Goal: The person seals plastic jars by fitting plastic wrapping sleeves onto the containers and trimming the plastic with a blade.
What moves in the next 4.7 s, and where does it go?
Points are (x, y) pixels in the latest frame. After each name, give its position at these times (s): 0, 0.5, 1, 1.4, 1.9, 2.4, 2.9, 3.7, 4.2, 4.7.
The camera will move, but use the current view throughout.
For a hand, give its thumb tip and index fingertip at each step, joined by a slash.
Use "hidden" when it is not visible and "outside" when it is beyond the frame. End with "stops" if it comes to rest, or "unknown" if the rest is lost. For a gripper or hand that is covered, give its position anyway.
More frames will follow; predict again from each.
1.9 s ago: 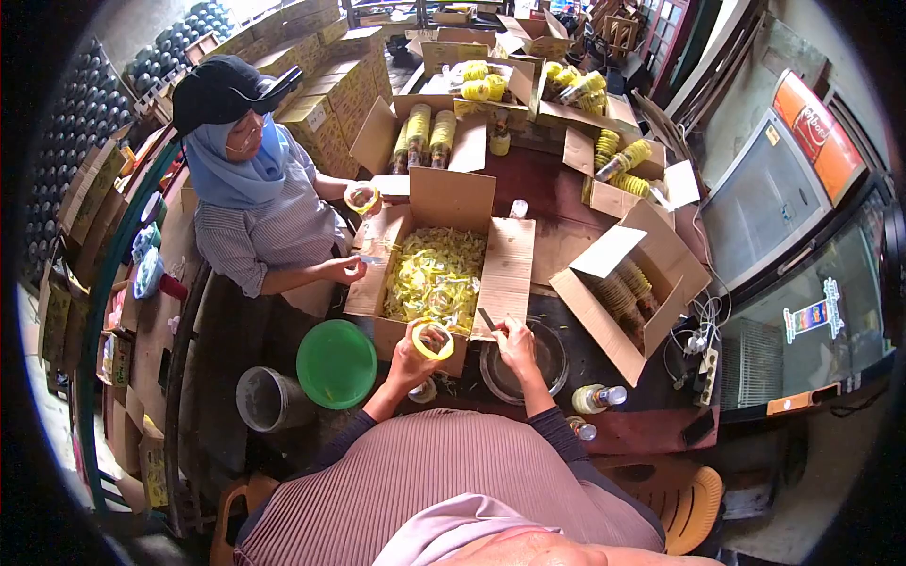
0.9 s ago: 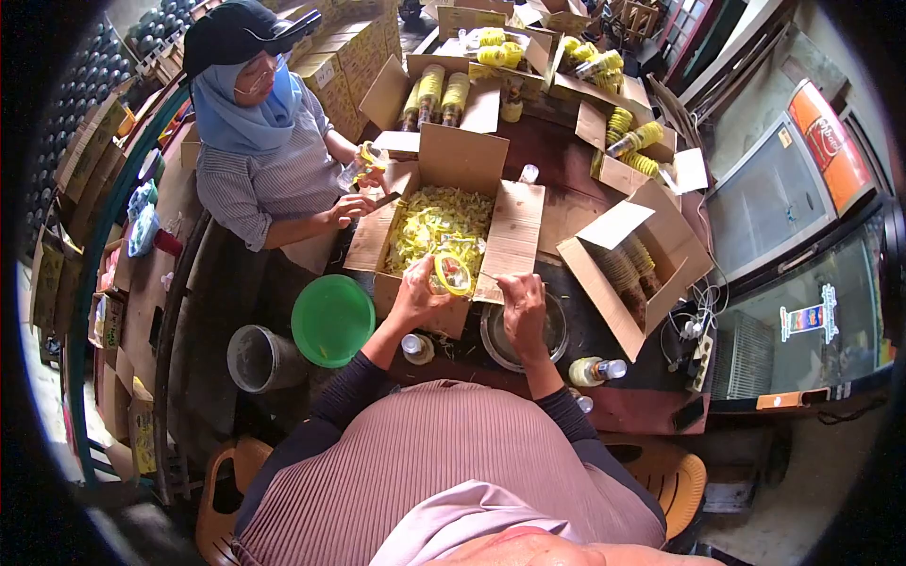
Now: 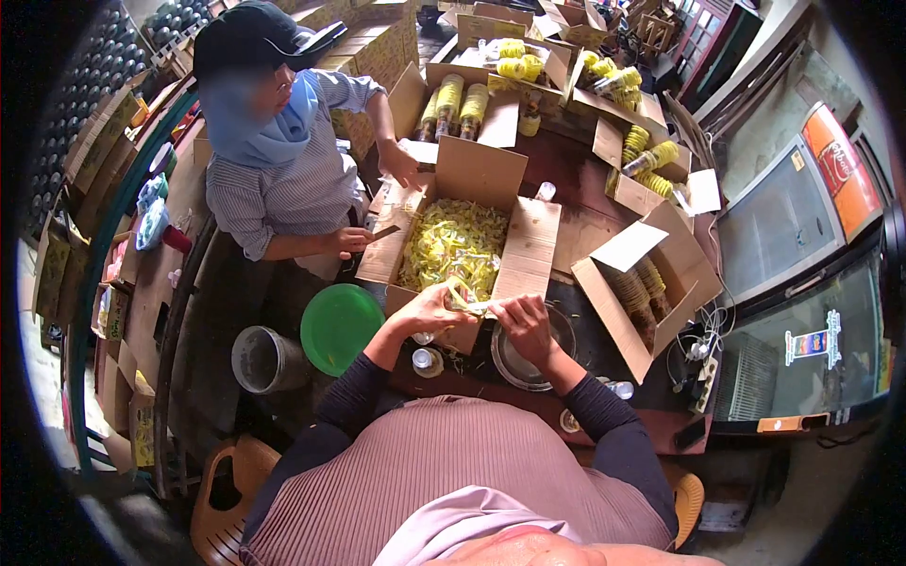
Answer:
clear plastic container with yellow rim: (462, 299) (450, 302) (461, 294) (468, 297) (474, 297) (473, 310) (473, 301) (473, 313) (475, 340) (482, 329)
small metal blade: (481, 304) (475, 308) (481, 300) (484, 307) (491, 313) (490, 313) (498, 309) (489, 301) (516, 306) (510, 298)
left hand: (473, 319)/(467, 301) (465, 312)/(465, 302) (471, 308)/(469, 283) (471, 314)/(472, 295) (472, 311)/(462, 272) (477, 328)/(476, 307) (478, 318)/(475, 293) (470, 329)/(461, 295) (475, 359)/(477, 311) (482, 349)/(485, 310)
right hand: (501, 317)/(493, 302) (487, 317)/(480, 304) (495, 310)/(489, 299) (497, 318)/(490, 303) (509, 321)/(503, 313) (504, 321)/(501, 313) (510, 310)/(509, 307) (486, 300)/(497, 300) (481, 325)/(490, 321) (503, 303)/(492, 308)

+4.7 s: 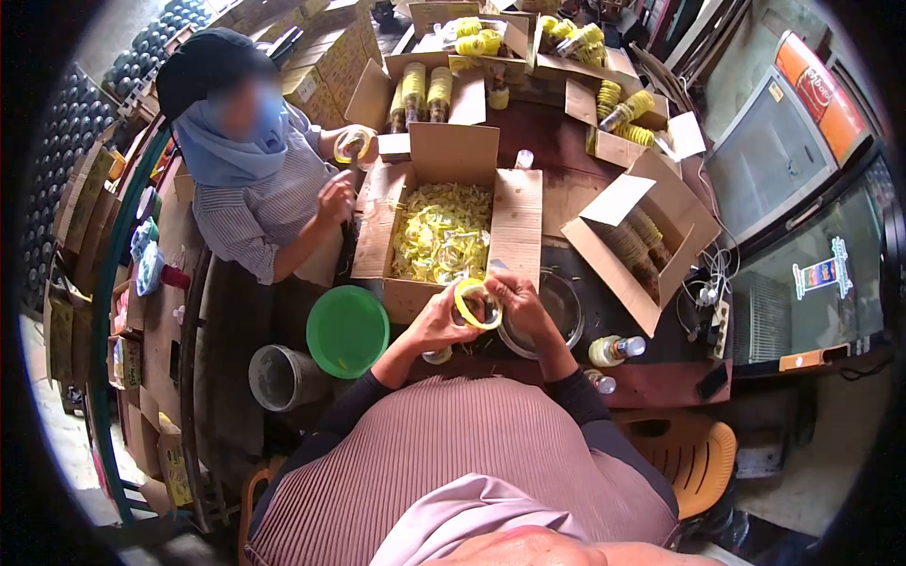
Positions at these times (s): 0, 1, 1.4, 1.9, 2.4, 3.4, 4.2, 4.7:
clear plastic container with yellow rim: (477, 304) (442, 300) (440, 302) (442, 298) (445, 296) (457, 305) (462, 312) (458, 300)
small metal blade: (500, 269) (487, 270) (503, 269) (501, 270) (498, 271) (468, 293) (480, 302) (472, 299)
left hand: (480, 325)/(477, 285) (451, 315)/(442, 285) (458, 317)/(431, 287) (447, 314)/(443, 286) (449, 309)/(436, 283) (460, 325)/(454, 290) (458, 327)/(460, 283) (452, 296)/(455, 263)
right hand: (493, 275)/(484, 283) (482, 266)/(482, 266) (503, 276)/(514, 264) (508, 271)/(514, 267) (507, 273)/(512, 268) (486, 289)/(481, 285) (486, 305)/(484, 299) (479, 298)/(478, 301)

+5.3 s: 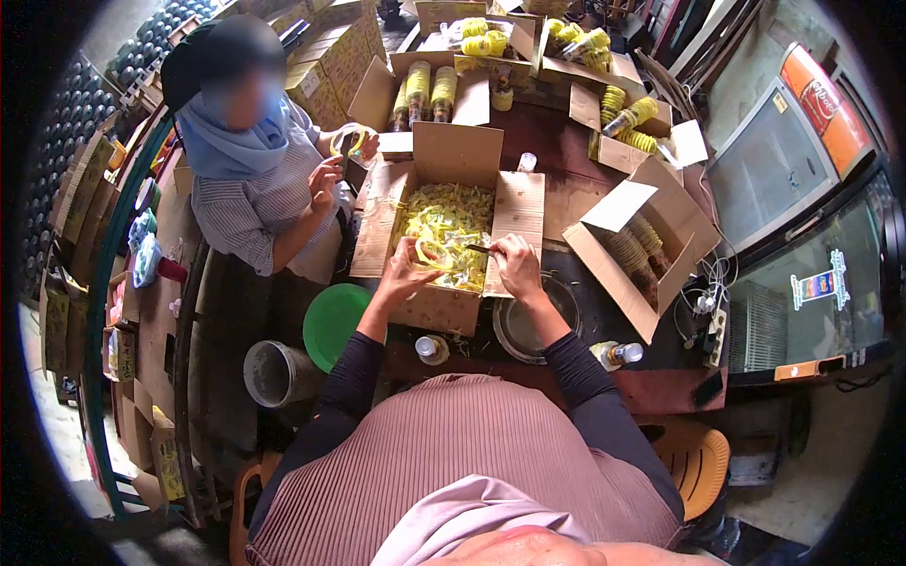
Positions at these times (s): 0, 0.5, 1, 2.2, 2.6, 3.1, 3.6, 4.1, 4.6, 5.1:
clear plastic container with yellow rim: (430, 258) (444, 281) (444, 289) (441, 270) (445, 276) (448, 280) (448, 287) (443, 276) (447, 286) (451, 297)
small metal blade: (480, 249) (461, 268) (454, 276) (478, 273) (466, 283) (469, 292) (469, 296) (478, 274) (487, 271) (500, 279)
left hand: (439, 268)/(424, 241) (444, 297)/(444, 271) (443, 308)/(442, 266) (449, 284)/(438, 257) (450, 287)/(436, 255) (450, 296)/(436, 264) (451, 304)/(444, 271) (447, 291)/(434, 263) (445, 300)/(435, 270) (454, 319)/(459, 294)
right hand: (494, 248)/(494, 247) (472, 265)/(471, 261) (465, 268)/(465, 266) (488, 276)/(490, 272) (478, 285)/(478, 281) (479, 301)/(475, 289) (478, 305)/(477, 296) (491, 276)/(492, 274) (488, 267)/(501, 267) (469, 293)/(474, 295)

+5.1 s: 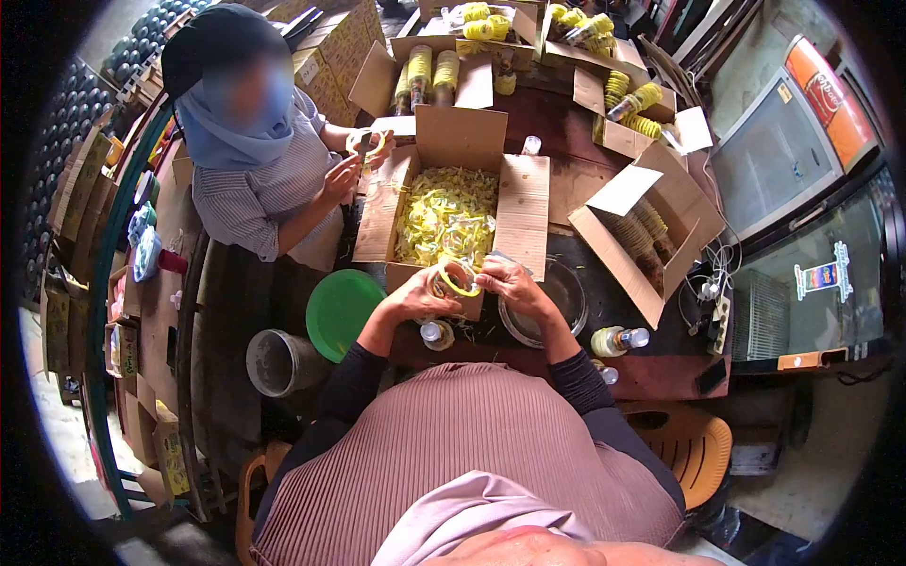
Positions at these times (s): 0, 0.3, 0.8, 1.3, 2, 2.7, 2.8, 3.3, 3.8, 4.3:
clear plastic container with yellow rim: (457, 280) (440, 297) (424, 288) (422, 295) (417, 292) (422, 264) (422, 261) (421, 264) (414, 266) (417, 274)
small metal blade: (507, 262) (505, 259) (503, 246) (511, 264) (511, 264) (511, 264) (511, 264) (504, 264) (501, 267) (470, 259)
left hand: (461, 303)/(465, 278) (437, 329)/(458, 307) (430, 306)/(436, 281) (444, 315)/(427, 277) (435, 308)/(418, 273) (434, 275)/(420, 247) (435, 272)/(421, 245) (438, 279)/(417, 249) (434, 279)/(408, 251) (441, 277)/(399, 249)
right hand: (476, 276)/(481, 278) (505, 246)/(497, 253) (481, 252)/(494, 226) (536, 243)/(533, 248) (536, 312)/(544, 293) (563, 287)/(569, 285) (559, 273)/(567, 266) (509, 273)/(518, 265) (513, 268)/(516, 263) (484, 272)/(482, 264)

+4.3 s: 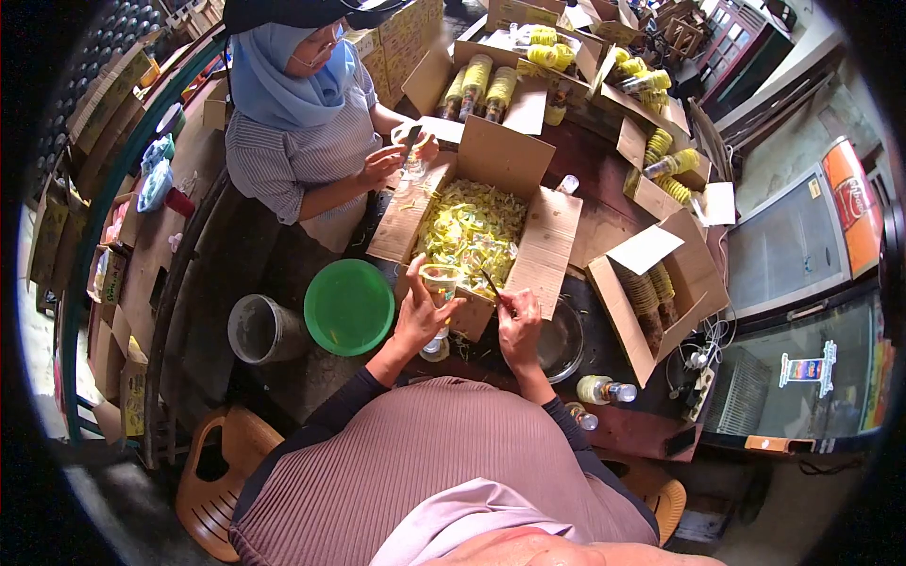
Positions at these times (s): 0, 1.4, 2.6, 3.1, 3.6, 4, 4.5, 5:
clear plastic container with yellow rim: (437, 287) (472, 304) (477, 305) (483, 304) (484, 305) (486, 309) (488, 301) (486, 299)
small metal blade: (491, 284) (490, 298) (491, 300) (500, 297) (494, 303) (499, 300) stops
left hand: (459, 296)/(426, 259) (472, 311)/(468, 307) (472, 302)/(469, 296) (481, 312)/(483, 306) (474, 295)/(474, 283) (483, 300)/(485, 293) (485, 300)/(486, 292) (476, 300)/(482, 291)

